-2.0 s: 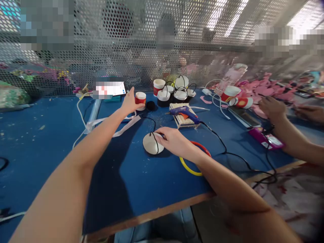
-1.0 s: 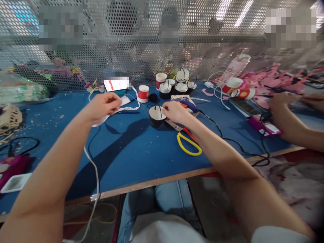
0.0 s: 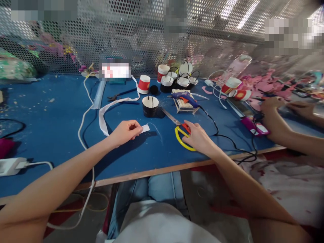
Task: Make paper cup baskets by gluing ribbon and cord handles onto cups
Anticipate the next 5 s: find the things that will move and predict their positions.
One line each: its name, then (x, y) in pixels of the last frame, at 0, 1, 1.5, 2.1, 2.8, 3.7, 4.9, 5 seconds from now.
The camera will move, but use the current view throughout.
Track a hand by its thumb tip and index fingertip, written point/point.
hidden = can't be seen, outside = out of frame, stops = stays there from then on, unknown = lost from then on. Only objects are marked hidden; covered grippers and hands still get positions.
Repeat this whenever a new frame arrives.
black cord-wrapped cup basket: (150, 106) (150, 106) (150, 106) (150, 106) (153, 107) (154, 123) stops
white ribbon: (107, 128) (105, 125) (106, 127) (105, 126) (114, 114) (150, 116) (149, 119) (149, 119)
red and yellow handled scissors: (180, 128) (177, 138) (172, 136) (175, 134) stops
left hand: (144, 129)/(140, 133) (137, 118)/(133, 124) (140, 122)/(135, 128) (135, 117)/(134, 121) (153, 111)/(150, 110) (149, 115)/(150, 111) (152, 121)/(148, 123) (152, 121)/(148, 124)
right hand: (184, 136)/(185, 121) (171, 150)/(170, 138) (165, 144)/(166, 137) (169, 147)/(170, 132) (153, 114)/(153, 104) (160, 116)/(161, 116) (162, 118)/(151, 117) (159, 119)/(150, 118)

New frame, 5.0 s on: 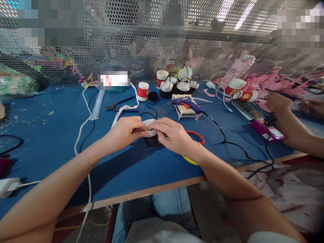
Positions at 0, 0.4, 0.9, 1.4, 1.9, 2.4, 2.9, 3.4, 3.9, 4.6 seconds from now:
black cord-wrapped cup basket: (151, 135) (159, 131) (159, 138) (163, 151) (162, 155) (156, 131) (155, 131) (148, 124) (153, 127) (153, 127)
white ribbon: (148, 130) (152, 124) (155, 138) (163, 154) (164, 163) (156, 134) (154, 129) (145, 128) (147, 126) (151, 126)
left hand: (152, 133)/(148, 135) (147, 126)/(142, 125) (148, 142)/(138, 141) (149, 145)/(146, 132) (151, 155)/(154, 140) (150, 138)/(141, 126) (151, 133)/(145, 121) (148, 131)/(143, 126) (150, 128)/(142, 119) (149, 126)/(141, 116)
right hand: (159, 131)/(149, 130) (168, 121)/(170, 123) (173, 129)/(174, 132) (179, 140)/(180, 141) (178, 144)/(172, 143) (171, 119)/(159, 119) (165, 119)/(159, 113) (153, 133)/(146, 126) (155, 129)/(154, 129) (160, 127)/(159, 128)

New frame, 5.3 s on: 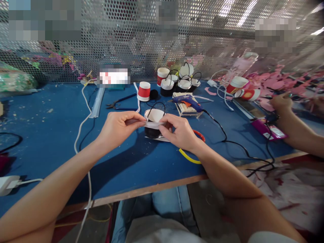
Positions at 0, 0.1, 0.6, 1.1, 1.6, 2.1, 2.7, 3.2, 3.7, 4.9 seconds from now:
white ribbon: (152, 125) (152, 125) (152, 126) (152, 128) (151, 127) (147, 122) (128, 116) (143, 135) (140, 145) (127, 140)
left hand: (145, 123)/(146, 122) (145, 122)/(145, 123) (146, 124)/(144, 124) (147, 127)/(143, 120) (146, 127)/(142, 127) (147, 126)/(143, 128) (129, 111)/(123, 115) (139, 125)/(134, 126) (148, 132)/(144, 132) (129, 115)/(126, 120)
right hand: (161, 127)/(160, 128) (161, 128)/(160, 128) (161, 130)/(160, 130) (158, 131)/(162, 132) (156, 128)/(163, 131) (152, 124)/(150, 117) (165, 111)/(162, 107) (152, 135)/(150, 124) (146, 136)/(143, 129) (186, 156)/(182, 138)

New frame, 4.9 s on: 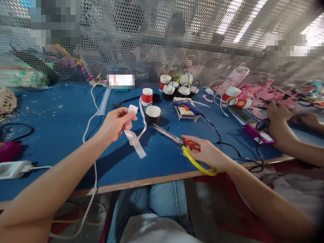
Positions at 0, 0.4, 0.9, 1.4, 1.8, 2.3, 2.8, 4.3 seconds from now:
white ribbon: (133, 134) (134, 134) (136, 133) (136, 135) (136, 140) (134, 138) (138, 128) (138, 140)
red and yellow handled scissors: (184, 144) (180, 140) (175, 140) (176, 140) (172, 141) (188, 138) (185, 139) (185, 139)
left hand: (137, 112)/(133, 116) (140, 114)/(136, 118) (143, 118)/(139, 122) (144, 120)/(141, 124) (147, 124)/(143, 128) (142, 117)/(142, 122) (137, 109)/(137, 111) (151, 126)/(144, 113)
right hand: (184, 152)/(181, 137) (198, 143)/(169, 144) (190, 142)/(165, 144) (190, 142)/(166, 144) (185, 134)/(162, 147) (184, 147)/(185, 137) (152, 138)/(149, 129) (157, 121)/(158, 108)

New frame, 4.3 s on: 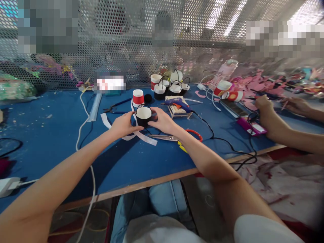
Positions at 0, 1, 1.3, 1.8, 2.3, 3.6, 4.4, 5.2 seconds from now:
black cord-wrapped cup basket: (144, 117) (136, 128) (129, 123) (129, 125) stops
blue hot glue gun: (178, 104) (179, 95) (174, 99) (167, 119) (167, 118) (166, 117) stops
left hand: (143, 128)/(136, 115) (135, 131)/(137, 127) (128, 120)/(127, 123) (127, 118)/(126, 126) (127, 118)/(126, 126) (127, 119)/(126, 127) (130, 122)/(129, 123) (128, 121)/(128, 124)
right hand: (149, 123)/(148, 109) (182, 104)/(186, 98) (170, 107)/(173, 112) (161, 127)/(164, 125) (163, 126)/(167, 126) (161, 126)/(168, 130) (162, 121)/(170, 127) (161, 124)/(173, 131)

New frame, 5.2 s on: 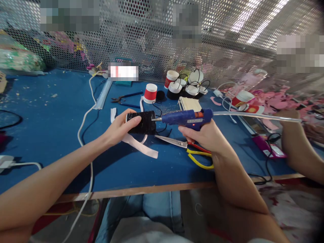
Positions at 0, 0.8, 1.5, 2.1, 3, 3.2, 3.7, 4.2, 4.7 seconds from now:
black cord-wrapped cup basket: (142, 123) (142, 123) (140, 121) (143, 125) (146, 117) (146, 117) (146, 120) (161, 116) (160, 120)
white ribbon: (136, 144) (136, 144) (136, 144) (136, 144) (136, 144) (136, 144) (136, 144) (135, 150) (130, 148)
blue hot glue gun: (187, 118) (188, 115) (185, 120) (187, 114) (193, 103) (191, 106) (197, 110) stops
left hand: (140, 117)/(139, 119) (142, 119)/(139, 118) (138, 116)/(137, 118) (143, 123)/(140, 118) (142, 119)/(138, 123) (142, 118)/(138, 122) (142, 117)/(144, 123) (152, 158)/(150, 150) (148, 152)/(148, 156)
right hand: (178, 127)/(189, 138) (179, 125)/(187, 134) (177, 130)/(184, 136) (179, 122)/(185, 130) (193, 106)/(198, 111) (194, 108)/(198, 110) (159, 123)/(159, 117) (170, 115)/(172, 117) (168, 119)/(170, 121)

